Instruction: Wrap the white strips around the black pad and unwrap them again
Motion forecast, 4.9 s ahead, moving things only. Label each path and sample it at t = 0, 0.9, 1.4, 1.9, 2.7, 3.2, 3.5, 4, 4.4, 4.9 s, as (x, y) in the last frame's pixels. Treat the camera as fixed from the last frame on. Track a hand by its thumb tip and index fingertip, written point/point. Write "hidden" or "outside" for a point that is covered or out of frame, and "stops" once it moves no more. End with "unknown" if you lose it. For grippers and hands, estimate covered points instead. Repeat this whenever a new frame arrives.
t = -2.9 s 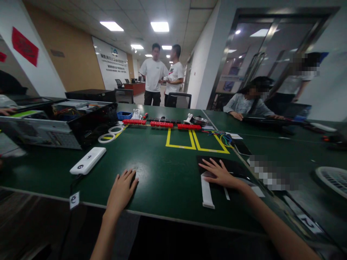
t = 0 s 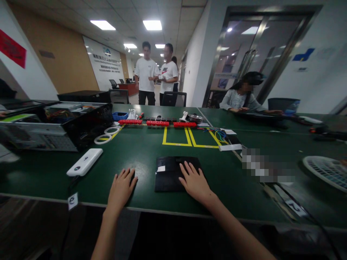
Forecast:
white flat ribbon strip: (252, 157) (252, 157) (253, 154) (212, 137) (175, 176) (174, 175) (175, 176) (173, 175) stops
right hand: (180, 178)/(180, 164) (294, 167)/(302, 166) (285, 164)/(284, 165) (251, 146)/(252, 142) (200, 175)/(203, 175) (200, 177)/(200, 175) (202, 179)/(199, 177) (195, 178)/(191, 172) (172, 191)/(168, 175) (163, 180)/(158, 164)

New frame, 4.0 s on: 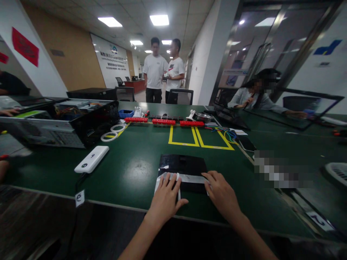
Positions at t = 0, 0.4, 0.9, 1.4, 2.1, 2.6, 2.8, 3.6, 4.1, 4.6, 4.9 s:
black pad: (183, 170) (183, 170) (186, 174) (199, 171) (239, 171) (239, 171) (239, 171) (239, 170) (210, 170) (188, 170) (186, 169)
white flat ribbon strip: (181, 178) (180, 179) (180, 178) (192, 175) (235, 175) (235, 174) (235, 174) (264, 156) stops
left hand: (187, 200)/(182, 178) (185, 199)/(182, 178) (146, 175)/(148, 166) (144, 179)/(145, 171) stops
right hand: (204, 182)/(199, 175) (180, 194)/(175, 177) (170, 183)/(165, 166) (177, 185)/(173, 168) (223, 180)/(215, 162) unknown

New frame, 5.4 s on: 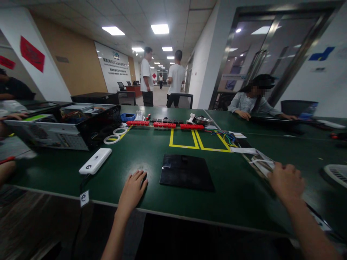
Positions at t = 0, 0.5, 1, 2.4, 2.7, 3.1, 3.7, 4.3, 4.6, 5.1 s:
black pad: (186, 172) (186, 172) (186, 172) (186, 172) (186, 172) (186, 172) (186, 172) (198, 171) (228, 170) (239, 172)
white flat ribbon strip: (261, 157) (255, 144) (188, 170) (182, 174) (182, 175) (182, 175) (181, 175) (193, 174) (225, 174) (237, 175)
left hand: (146, 180)/(147, 173) (146, 180)/(147, 173) (146, 180)/(147, 173) (188, 197)/(182, 175) (190, 199)/(183, 178) (190, 199)/(182, 177) (165, 177)/(164, 164) (146, 179)/(147, 172) stops
right hand: (269, 168)/(270, 166) (274, 161)/(269, 161) (215, 173)/(208, 171) (206, 182)/(195, 178) (205, 184)/(195, 179) (206, 194)/(197, 180) (194, 177)/(186, 167) (182, 185)/(176, 167) (214, 182)/(206, 164) (229, 183)/(220, 165)

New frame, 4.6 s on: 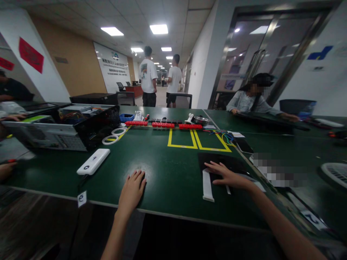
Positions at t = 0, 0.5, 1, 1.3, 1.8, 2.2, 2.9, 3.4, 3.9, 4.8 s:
black pad: (226, 170) (236, 172) (236, 171) (236, 171) (236, 171) (236, 171) (233, 171) (192, 175) (180, 172) (179, 167)
white flat ribbon strip: (222, 173) (235, 174) (236, 173) (234, 173) (238, 154) (240, 155) (241, 161) stops
right hand: (212, 182)/(204, 164) (226, 182)/(218, 164) (264, 185)/(251, 177) (259, 181)/(251, 178) (262, 167)/(261, 173) (261, 162)/(260, 162) (230, 173)/(231, 164) (190, 181)/(191, 166) (176, 176)/(181, 163) (243, 166)/(238, 162)

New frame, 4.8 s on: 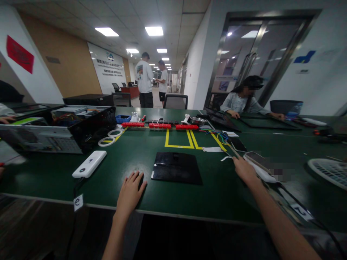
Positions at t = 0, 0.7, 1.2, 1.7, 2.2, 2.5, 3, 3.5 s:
white flat ribbon strip: (234, 159) (198, 164) (174, 168) stops
left hand: (145, 182)/(144, 174) (149, 177)/(152, 169) (174, 185)/(172, 170) (180, 189)/(174, 171) (180, 190)/(174, 172) (180, 191)/(174, 173) (180, 191)/(175, 174) (159, 179)/(159, 165)
right hand: (238, 164)/(233, 160) (214, 161)/(204, 159) (185, 172)/(177, 168) (185, 174)/(177, 171) (186, 179)/(177, 174) (187, 183)/(177, 174) (188, 185)/(177, 173) (186, 174)/(177, 169)

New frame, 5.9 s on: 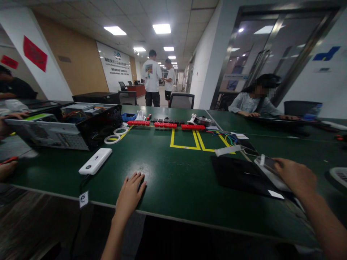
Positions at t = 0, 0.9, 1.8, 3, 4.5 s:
black pad: (244, 176) (224, 172) (182, 173) (185, 170) (185, 170)
white flat ribbon strip: (255, 152) (265, 157) (265, 157) (268, 156) (185, 172)
left hand: (145, 183)/(144, 175) (145, 183)/(145, 175) (145, 183)/(145, 175) (145, 183)/(146, 176) (192, 193)/(183, 173)
right hand: (275, 162)/(273, 161) (217, 175)/(215, 167) (176, 179)/(176, 167) (282, 170)/(277, 173) (207, 176)/(195, 174)

